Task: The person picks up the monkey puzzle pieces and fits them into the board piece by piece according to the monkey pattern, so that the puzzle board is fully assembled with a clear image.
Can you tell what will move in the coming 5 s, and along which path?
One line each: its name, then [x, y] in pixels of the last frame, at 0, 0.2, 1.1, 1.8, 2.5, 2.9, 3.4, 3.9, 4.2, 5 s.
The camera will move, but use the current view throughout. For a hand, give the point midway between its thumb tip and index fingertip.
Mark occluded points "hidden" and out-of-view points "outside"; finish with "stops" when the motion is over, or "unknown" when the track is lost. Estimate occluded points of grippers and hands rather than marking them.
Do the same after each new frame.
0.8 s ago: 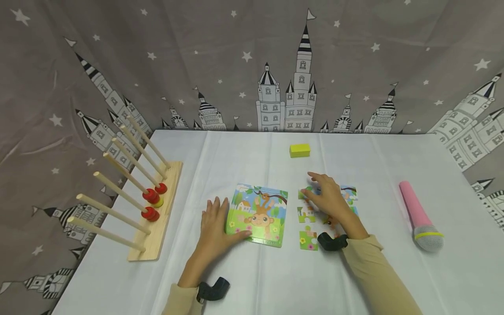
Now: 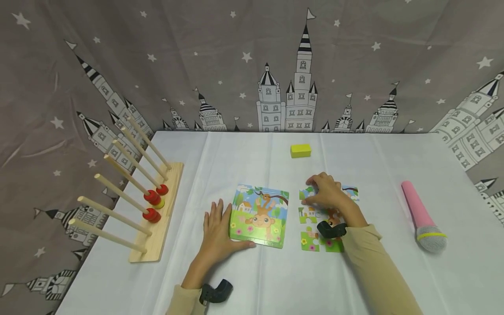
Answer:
puzzle corner piece with sky and leaves: [307, 194] [307, 194] [308, 194] [289, 193] [252, 193] [248, 193] stops
right hand: [295, 192] [295, 194] [296, 190] [278, 187] [244, 188] [238, 188] [239, 190] [238, 192] [238, 193] [232, 208]

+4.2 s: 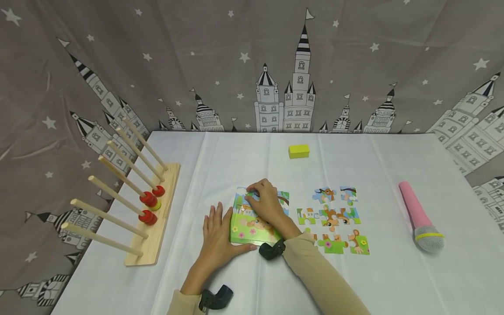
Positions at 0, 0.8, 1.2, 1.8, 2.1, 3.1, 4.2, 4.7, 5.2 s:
right hand: [236, 194] [230, 209] stops

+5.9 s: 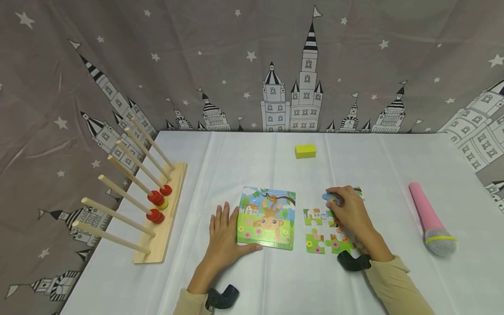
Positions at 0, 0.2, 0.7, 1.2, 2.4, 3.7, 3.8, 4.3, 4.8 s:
puzzle piece with small monkey on branch: [332, 198] [332, 198] [326, 196] [297, 194] [266, 195] [265, 195] [265, 194] [266, 193] [268, 197]
right hand: [318, 196] [317, 197] [313, 195] [284, 191] [255, 195] [254, 197] [252, 199] [243, 211] [243, 211]

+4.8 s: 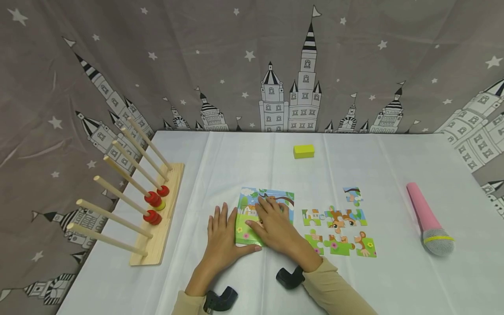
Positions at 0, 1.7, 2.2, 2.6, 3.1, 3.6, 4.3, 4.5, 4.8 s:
puzzle corner piece with curved branch: [353, 194] [353, 194] [353, 195] [353, 194] [356, 194] [355, 197] [338, 194] [328, 194] [305, 193]
right hand: [242, 211] [346, 191] [344, 192] [344, 192] [348, 192] [339, 192] [321, 190] [313, 190] [289, 189]

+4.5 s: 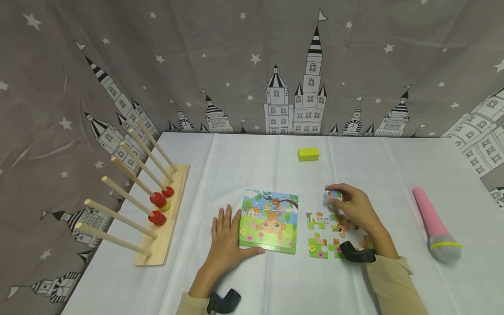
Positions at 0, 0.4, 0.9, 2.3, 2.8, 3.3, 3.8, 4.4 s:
puzzle corner piece with curved branch: [333, 197] [310, 196] [287, 199] [288, 202] stops
right hand: [317, 193] [293, 192] [272, 197] [272, 203] [272, 203] [272, 203] [273, 203] [289, 206]

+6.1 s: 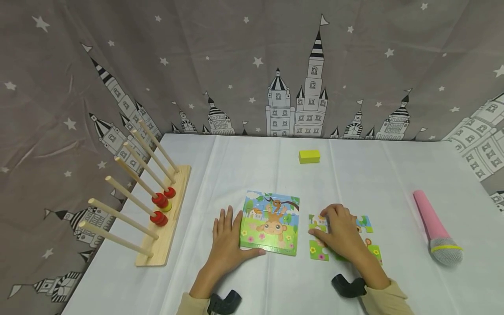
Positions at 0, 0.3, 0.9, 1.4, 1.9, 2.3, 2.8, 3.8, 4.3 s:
puzzle piece with small house: [317, 222] [319, 222] [320, 222] [318, 224] [312, 222] [299, 219] [276, 213] [254, 215] [254, 215]
right hand: [306, 224] [307, 223] [309, 224] [309, 222] [305, 220] [292, 215] [269, 209] [248, 211] [249, 212]

